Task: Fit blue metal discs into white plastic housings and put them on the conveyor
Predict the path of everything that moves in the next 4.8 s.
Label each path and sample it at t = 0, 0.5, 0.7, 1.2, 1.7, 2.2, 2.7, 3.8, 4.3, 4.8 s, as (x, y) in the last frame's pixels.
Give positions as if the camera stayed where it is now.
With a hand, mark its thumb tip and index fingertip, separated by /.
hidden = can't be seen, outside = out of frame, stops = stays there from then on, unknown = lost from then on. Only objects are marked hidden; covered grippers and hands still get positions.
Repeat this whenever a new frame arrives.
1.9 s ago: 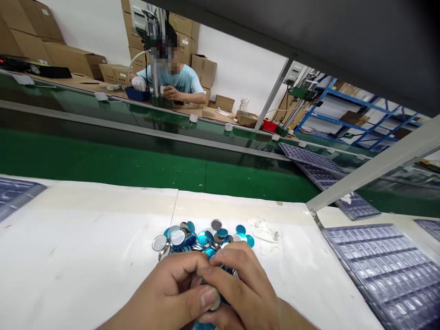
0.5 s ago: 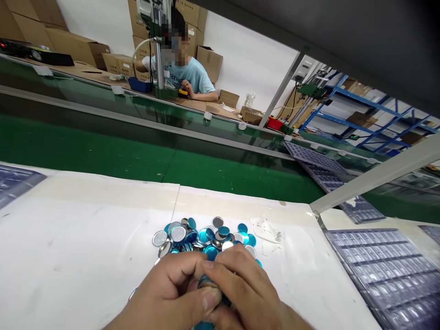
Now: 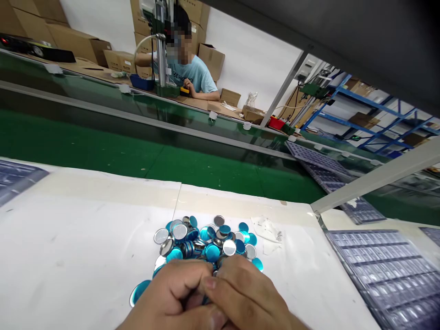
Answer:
stack of blue metal discs: (208, 293) (217, 299) (217, 300) (214, 304) (210, 268) (212, 274) (217, 281) (213, 271) hidden hidden
white plastic housing: hidden hidden hidden hidden hidden hidden hidden (411, 246) (411, 246) (356, 244)
left hand: (225, 310)/(201, 319) (205, 302)/(217, 312) (204, 300)/(220, 308) (208, 306)/(224, 305) (201, 275)/(213, 269) (206, 287)/(225, 268) (222, 290)/(235, 272) (211, 280)/(226, 268) unknown

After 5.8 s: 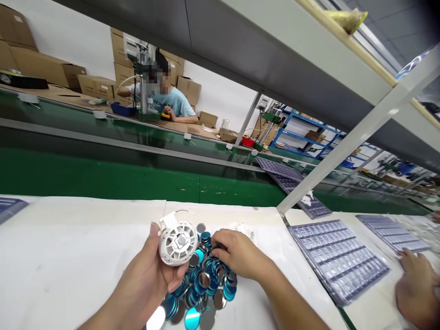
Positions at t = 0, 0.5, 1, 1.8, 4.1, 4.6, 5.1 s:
white plastic housing: (179, 243) (187, 249) (190, 256) (192, 260) (199, 270) (176, 204) (163, 165)
white plastic housing: hidden hidden hidden hidden (317, 235) (332, 230) (338, 227)
blue metal disc: hidden (218, 247) (215, 255) (211, 260) (203, 291) hidden hidden
left hand: (163, 221)/(188, 236) (183, 235)/(193, 244) (193, 261)/(190, 234) (203, 263)/(189, 237) (198, 276)/(198, 250) unknown
right hand: (217, 252)/(216, 252) (223, 249)/(219, 246) (220, 249)/(220, 246) (215, 252)/(217, 252) (207, 289)/(190, 247) (333, 212)/(323, 224) (320, 223)/(336, 220)

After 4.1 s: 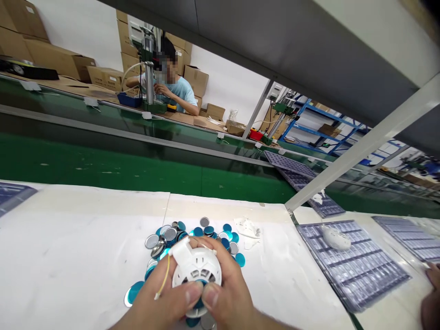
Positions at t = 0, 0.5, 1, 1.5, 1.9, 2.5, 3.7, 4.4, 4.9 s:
white plastic housing: (197, 270) (175, 196) (162, 155) stops
white plastic housing: (336, 239) (348, 231) (352, 227) (169, 225) (170, 234) (173, 236) (180, 249) (170, 271) (176, 270)
blue metal disc: hidden hidden hidden hidden hidden (192, 248) (183, 264) (176, 297) (178, 297)
right hand: (205, 292)/(190, 243) (348, 211)/(336, 223) (331, 222)/(349, 219) (204, 213)/(200, 211) (207, 216)/(205, 222) (196, 251)/(190, 245) (181, 278)/(179, 227) (182, 317)/(177, 238) (179, 317)/(179, 239)

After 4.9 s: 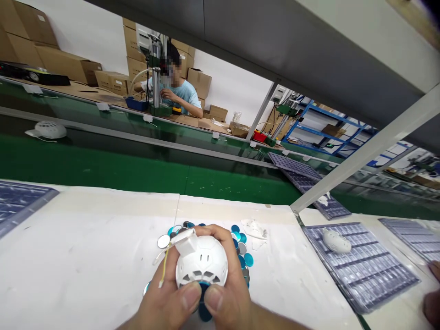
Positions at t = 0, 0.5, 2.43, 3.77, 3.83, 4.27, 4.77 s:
white plastic housing: (202, 264) (206, 262) (172, 177) stops
white plastic housing: (337, 242) (337, 242) (337, 242) (206, 243) (207, 243) (209, 246) (214, 252)
blue metal disc: hidden hidden hidden (225, 255) (220, 256) (217, 254) (207, 266)
left hand: (192, 273)/(196, 251) (206, 270)/(205, 251) unknown
right hand: (211, 303)/(201, 237) (219, 292)/(204, 237) (328, 230)/(344, 214) (227, 252)/(229, 248) (222, 255)/(223, 251) (219, 254)/(217, 250) (218, 266)/(204, 227)

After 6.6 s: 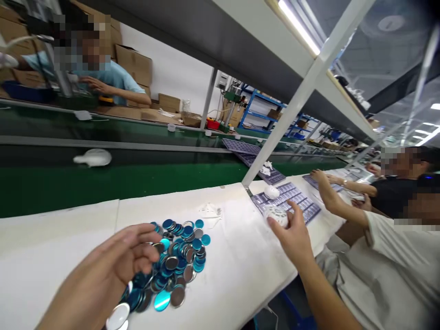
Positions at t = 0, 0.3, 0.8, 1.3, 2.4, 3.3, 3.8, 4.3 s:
white plastic housing: (276, 216) (145, 247) (122, 237) hidden hidden outside outside outside
white plastic housing: (272, 192) (272, 192) (272, 192) (272, 192) (272, 192) hidden hidden (142, 240)
blue metal disc: hidden hidden hidden (158, 253) (150, 268) hidden hidden hidden
left hand: (144, 235)/(158, 231) (140, 230)/(161, 226) (120, 227)/(146, 224) unknown
right hand: (265, 216)/(281, 200) (168, 247)/(174, 204) (203, 226)/(203, 224) (161, 257)/(162, 251) (145, 268)/(151, 232) (258, 187)/(263, 179) (266, 185)/(275, 179) (178, 224)/(176, 216)

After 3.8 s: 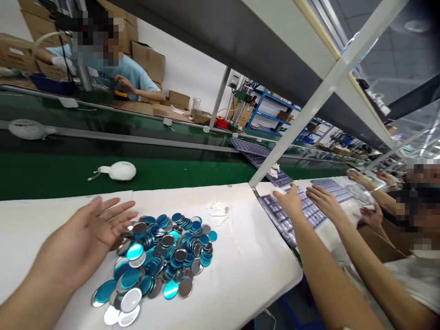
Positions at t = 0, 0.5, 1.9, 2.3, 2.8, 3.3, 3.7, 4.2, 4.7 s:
white plastic housing: hidden (151, 232) (172, 245) (176, 255) (158, 220) (130, 167) stops
white plastic housing: hidden hidden (268, 191) (268, 191) (285, 192) (231, 200) (153, 218) (159, 228) (160, 231)
blue metal disc: hidden hidden (173, 241) (171, 261) (147, 207) (129, 168) hidden hidden hidden
blue metal disc: hidden hidden hidden hidden hidden hidden hidden (187, 229) (176, 240)
left hand: (115, 198)/(127, 199) (142, 217)/(160, 217) (170, 234)/(168, 219) (162, 247)/(160, 228) unknown
right hand: (276, 188)/(285, 183) (189, 219)/(187, 211) (169, 244)/(180, 225) (170, 258)/(162, 227) (275, 188)/(283, 179) (224, 209)/(231, 192) (195, 221)/(196, 221) (189, 227)/(185, 223) (175, 240)/(174, 236)

